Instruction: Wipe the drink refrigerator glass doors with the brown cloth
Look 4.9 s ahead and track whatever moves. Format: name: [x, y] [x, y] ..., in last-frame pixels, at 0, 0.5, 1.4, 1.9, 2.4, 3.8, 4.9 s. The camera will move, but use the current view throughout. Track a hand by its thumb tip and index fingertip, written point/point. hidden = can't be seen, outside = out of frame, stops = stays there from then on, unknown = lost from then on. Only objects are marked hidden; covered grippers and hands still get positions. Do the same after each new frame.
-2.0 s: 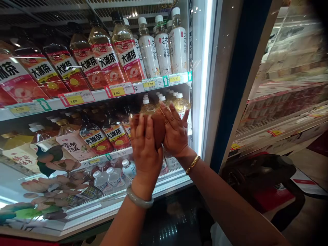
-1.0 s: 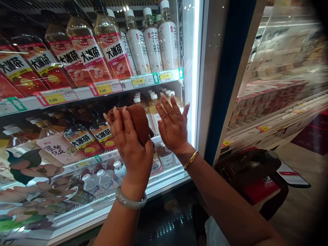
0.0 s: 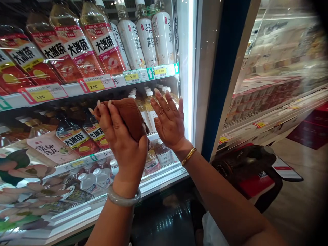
brown cloth: [128, 119] [132, 121] [156, 124] [162, 130] [164, 128] [172, 123] [180, 126]
left hand: [143, 130]/[115, 101] [147, 133]/[121, 103] [160, 137]/[153, 111] [164, 142]/[158, 121] [167, 143]/[161, 119] [168, 141]/[153, 120] [155, 137]/[149, 120]
right hand: [156, 117]/[149, 100] [160, 114]/[151, 100] [164, 113]/[155, 97] [164, 112]/[156, 99] [168, 114]/[159, 101] [174, 130]/[174, 109] [182, 131]/[177, 114]

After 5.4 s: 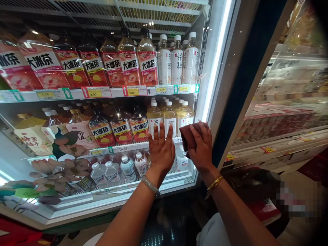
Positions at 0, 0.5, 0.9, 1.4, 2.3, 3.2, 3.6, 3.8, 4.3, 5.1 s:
brown cloth: [191, 137] [183, 140] [172, 147] [167, 149] [140, 152] [124, 152] [117, 149] [125, 157] [119, 159] [127, 160]
left hand: [170, 142]/[171, 126] [162, 146]/[161, 130] [158, 150]/[156, 135] [153, 150]/[149, 135] [130, 157]/[125, 141] [120, 158]/[113, 141] [116, 160]/[106, 142] [115, 160]/[105, 144] [113, 163]/[105, 145] [117, 169]/[108, 154]
right hand: [193, 140]/[193, 125] [186, 144]/[184, 130] [177, 150]/[169, 141] [170, 155]/[164, 144] [142, 155]/[131, 147] [122, 156]/[117, 148] [116, 154]/[112, 145] [122, 165]/[115, 158] [120, 164]/[110, 157] [126, 165]/[121, 158]

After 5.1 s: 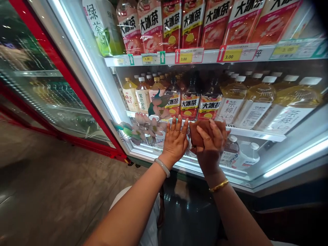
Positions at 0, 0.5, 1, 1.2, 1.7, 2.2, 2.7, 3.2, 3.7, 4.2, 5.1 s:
brown cloth: [202, 133] [202, 137] [208, 143] [211, 137] [223, 144] [235, 145] [243, 144] [242, 146] [253, 146] [261, 144] [269, 154]
left hand: [184, 137]/[187, 121] [186, 140]/[189, 126] [189, 142]/[192, 128] [190, 142]/[193, 128] [198, 145]/[204, 132] [206, 147]/[214, 134] [211, 147]/[217, 132] [217, 148]/[229, 135] [227, 147]/[235, 132] [233, 147]/[244, 133] [237, 148]/[250, 133]
right hand: [199, 137]/[197, 129] [201, 142]/[197, 134] [204, 146]/[204, 139] [206, 140]/[207, 131] [215, 146]/[219, 138] [224, 146]/[229, 138] [235, 147]/[241, 137] [230, 149]/[235, 143] [241, 149]/[251, 139] [254, 149]/[257, 137] [271, 157]/[279, 143]

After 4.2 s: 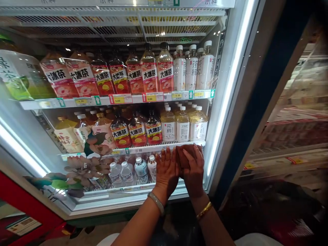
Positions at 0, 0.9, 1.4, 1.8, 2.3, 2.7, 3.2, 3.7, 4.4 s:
brown cloth: [187, 156] [195, 161] [194, 162] [192, 162] [193, 161] [191, 160] [192, 159] [197, 158] [204, 154]
left hand: [175, 164]/[174, 152] [178, 164]/[177, 151] [181, 163]/[181, 150] [183, 162]/[182, 149] [183, 162]/[183, 149] [183, 163]/[182, 149] [184, 162]/[184, 149] [188, 162]/[189, 148] [194, 164]/[195, 149]
right hand: [185, 161]/[183, 152] [197, 163]/[196, 152] [192, 164]/[193, 154] [189, 165]/[190, 156] [188, 164]/[189, 156] [189, 164]/[186, 154] [190, 162]/[190, 152] [192, 162]/[193, 153] [200, 161]/[200, 148]

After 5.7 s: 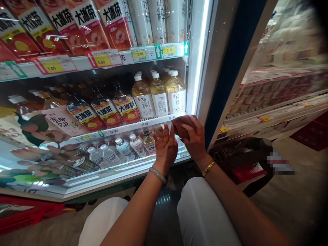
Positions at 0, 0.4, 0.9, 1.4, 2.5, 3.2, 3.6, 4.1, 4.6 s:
brown cloth: [183, 127] [181, 133] [178, 134] [174, 137] [161, 136] [153, 144] [150, 137] [141, 141] [134, 136]
left hand: [172, 140]/[172, 126] [174, 140]/[171, 126] [172, 141]/[170, 127] [168, 142]/[164, 128] [150, 144]/[144, 131] [146, 146]/[138, 133] [141, 147]/[135, 133] [132, 148]/[125, 134] [127, 149]/[118, 134]
right hand: [185, 134]/[182, 126] [183, 138]/[178, 130] [181, 139]/[177, 132] [175, 141]/[171, 135] [162, 140]/[159, 134] [157, 147]/[151, 143] [153, 141]/[147, 137] [142, 144]/[137, 140] [136, 143]/[130, 138]

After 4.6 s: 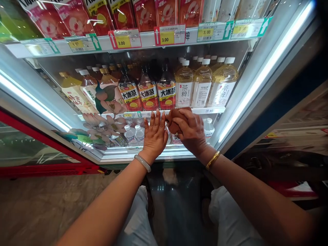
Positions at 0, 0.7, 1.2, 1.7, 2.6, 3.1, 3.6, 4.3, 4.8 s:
brown cloth: [176, 120] [166, 129] [160, 127] [154, 123] [137, 108] [136, 100] [147, 93] [161, 76] [167, 81]
left hand: [165, 131]/[164, 115] [160, 129]/[154, 113] [156, 129]/[148, 111] [145, 122]/[137, 106] [130, 107]/[117, 86] [128, 97]/[112, 70] [135, 97]/[123, 68] [143, 95]/[133, 66] [149, 93]/[140, 63]
right hand: [177, 127]/[172, 121] [168, 132]/[162, 129] [161, 131]/[156, 127] [158, 127]/[150, 123] [146, 113]/[133, 105] [145, 105]/[134, 95] [156, 99]/[142, 88] [171, 88]/[160, 70] [175, 91]/[166, 74]

